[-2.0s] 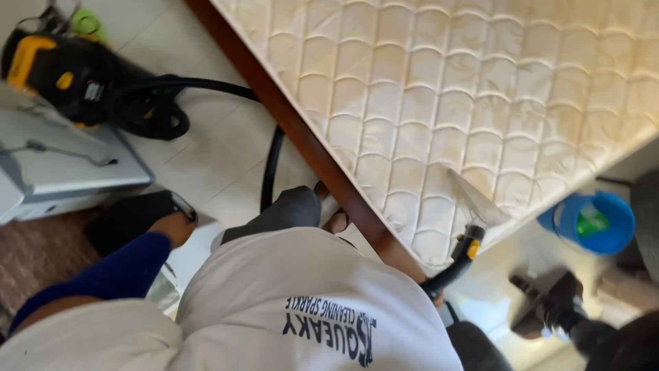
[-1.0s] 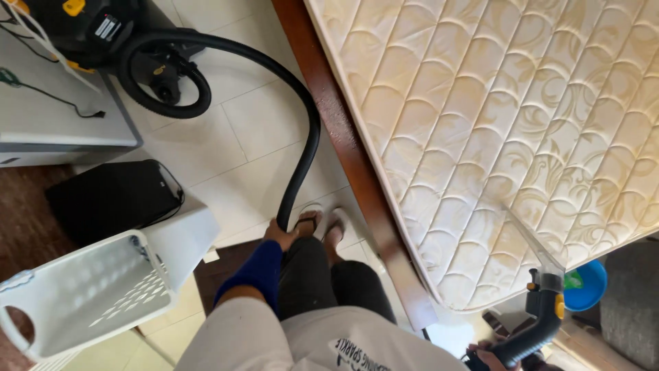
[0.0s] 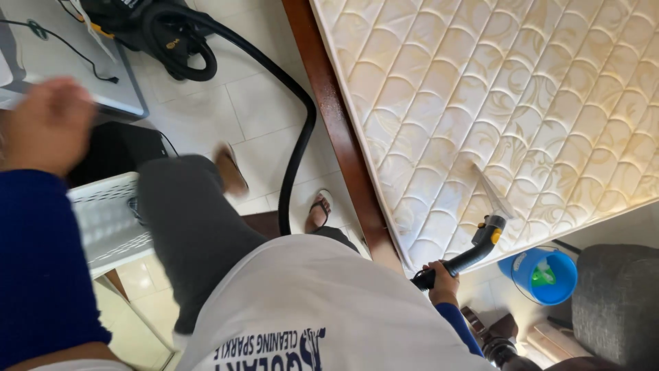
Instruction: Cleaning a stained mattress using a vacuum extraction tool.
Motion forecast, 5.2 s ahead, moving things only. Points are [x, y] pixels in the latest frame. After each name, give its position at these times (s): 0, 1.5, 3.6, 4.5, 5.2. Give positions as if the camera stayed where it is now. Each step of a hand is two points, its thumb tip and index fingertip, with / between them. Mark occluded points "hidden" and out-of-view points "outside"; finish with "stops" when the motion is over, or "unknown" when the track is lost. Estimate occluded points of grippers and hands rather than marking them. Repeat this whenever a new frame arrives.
vacuum wand with clear nozzle: [490, 233] [459, 229] [623, 189] outside outside
black ribbed vacuum hose: [293, 170] [264, 152] [390, 120] [488, 282] [498, 241]
left hand: [105, 113]/[98, 99] [114, 43]/[97, 26] unknown
right hand: [432, 263]/[441, 260] [273, 54]/[250, 70] [581, 186]/[575, 189] outside [607, 50]/[612, 47]

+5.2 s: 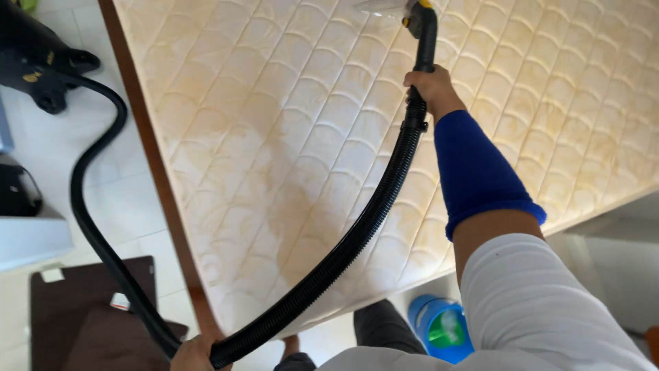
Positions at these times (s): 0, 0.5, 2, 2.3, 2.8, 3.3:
vacuum wand with clear nozzle: [423, 21] [412, 36] [364, 56] [339, 85] [381, 212] [502, 192]
black ribbed vacuum hose: [309, 289] [350, 250] [340, 216] [342, 211] [237, 280] [345, 339]
left hand: [228, 350]/[219, 346] [266, 317]/[258, 308] [369, 79]/[374, 73] [340, 96]/[344, 92] [385, 221]/[389, 221] [408, 302]/[413, 243]
right hand: [406, 81]/[413, 78] [417, 104]/[422, 103] [367, 133]/[368, 122] [350, 144]/[354, 137] [386, 272]/[387, 261] [477, 275]/[481, 264]

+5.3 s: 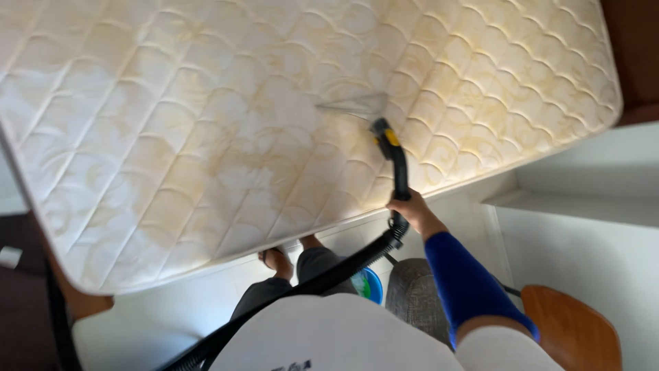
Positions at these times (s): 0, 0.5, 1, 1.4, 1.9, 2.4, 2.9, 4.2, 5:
vacuum wand with clear nozzle: [387, 137] [371, 106] [362, 108] [365, 105] [432, 97] outside outside outside [616, 54]
black ribbed vacuum hose: [299, 291] [173, 358] outside outside [289, 289] [391, 212] [514, 137] [582, 65] [584, 131]
right hand: [387, 204]/[390, 200] [352, 136]/[360, 141] [331, 130]/[338, 135] [326, 124]/[333, 131] [411, 130]/[409, 136] [515, 39]/[519, 35] [604, 3]/outside [589, 8]/[585, 3] [612, 102]/[611, 100]

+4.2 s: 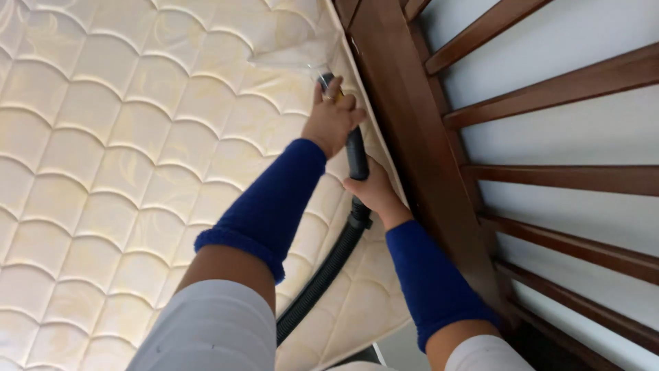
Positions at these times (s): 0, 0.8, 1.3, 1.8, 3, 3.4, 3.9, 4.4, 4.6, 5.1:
vacuum wand with clear nozzle: [338, 101] [387, 248] [399, 344] [355, 335] outside outside outside [310, 366] outside outside
black ribbed vacuum hose: [317, 286] outside outside outside outside outside outside outside outside outside
left hand: [345, 125]/[360, 114] [393, 282]/[405, 278] [398, 366]/[408, 370] outside/[322, 367] outside outside outside outside outside outside
right hand: [344, 180]/[349, 165] [379, 324]/[388, 311] outside outside/[303, 369] outside outside outside [300, 342]/[308, 348] outside outside

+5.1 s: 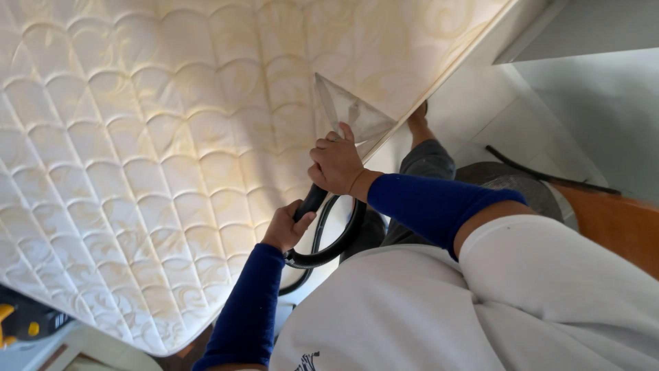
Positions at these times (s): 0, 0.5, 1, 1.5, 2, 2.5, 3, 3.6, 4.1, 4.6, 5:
vacuum wand with clear nozzle: [327, 173] [276, 71] outside outside [264, 107] [185, 98] outside outside outside outside outside
black ribbed vacuum hose: [340, 247] [316, 236] [390, 70] [330, 115] [264, 241] [266, 243] [380, 27] outside [447, 20] [486, 52] outside
left hand: [312, 212]/[305, 217] [273, 146]/[272, 153] outside outside [254, 154]/[256, 159] [196, 156]/[222, 163] outside [294, 2]/outside outside outside outside
right hand: [315, 166]/[322, 168] [254, 78]/[270, 81] outside outside [244, 99]/[255, 104] [196, 117]/[199, 60] outside outside outside outside outside

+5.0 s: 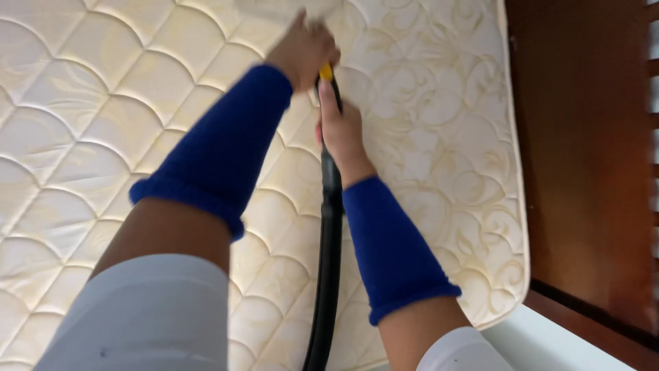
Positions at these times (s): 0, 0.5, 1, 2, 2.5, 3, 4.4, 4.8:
vacuum wand with clear nozzle: [325, 70] [333, 140] [355, 296] [192, 119] [232, 293] [262, 365] outside outside
black ribbed vacuum hose: [325, 304] [313, 341] outside [213, 366] outside outside outside outside
left hand: [320, 82]/[332, 70] [327, 143]/[338, 137] [345, 295]/[358, 292] [200, 138]/[210, 112] [228, 317]/[246, 292] outside/[274, 364] outside outside
right hand: [326, 89]/[323, 126] [331, 158]/[327, 187] [354, 319]/[348, 336] [187, 136]/[195, 166] [230, 316]/[228, 339] outside outside outside

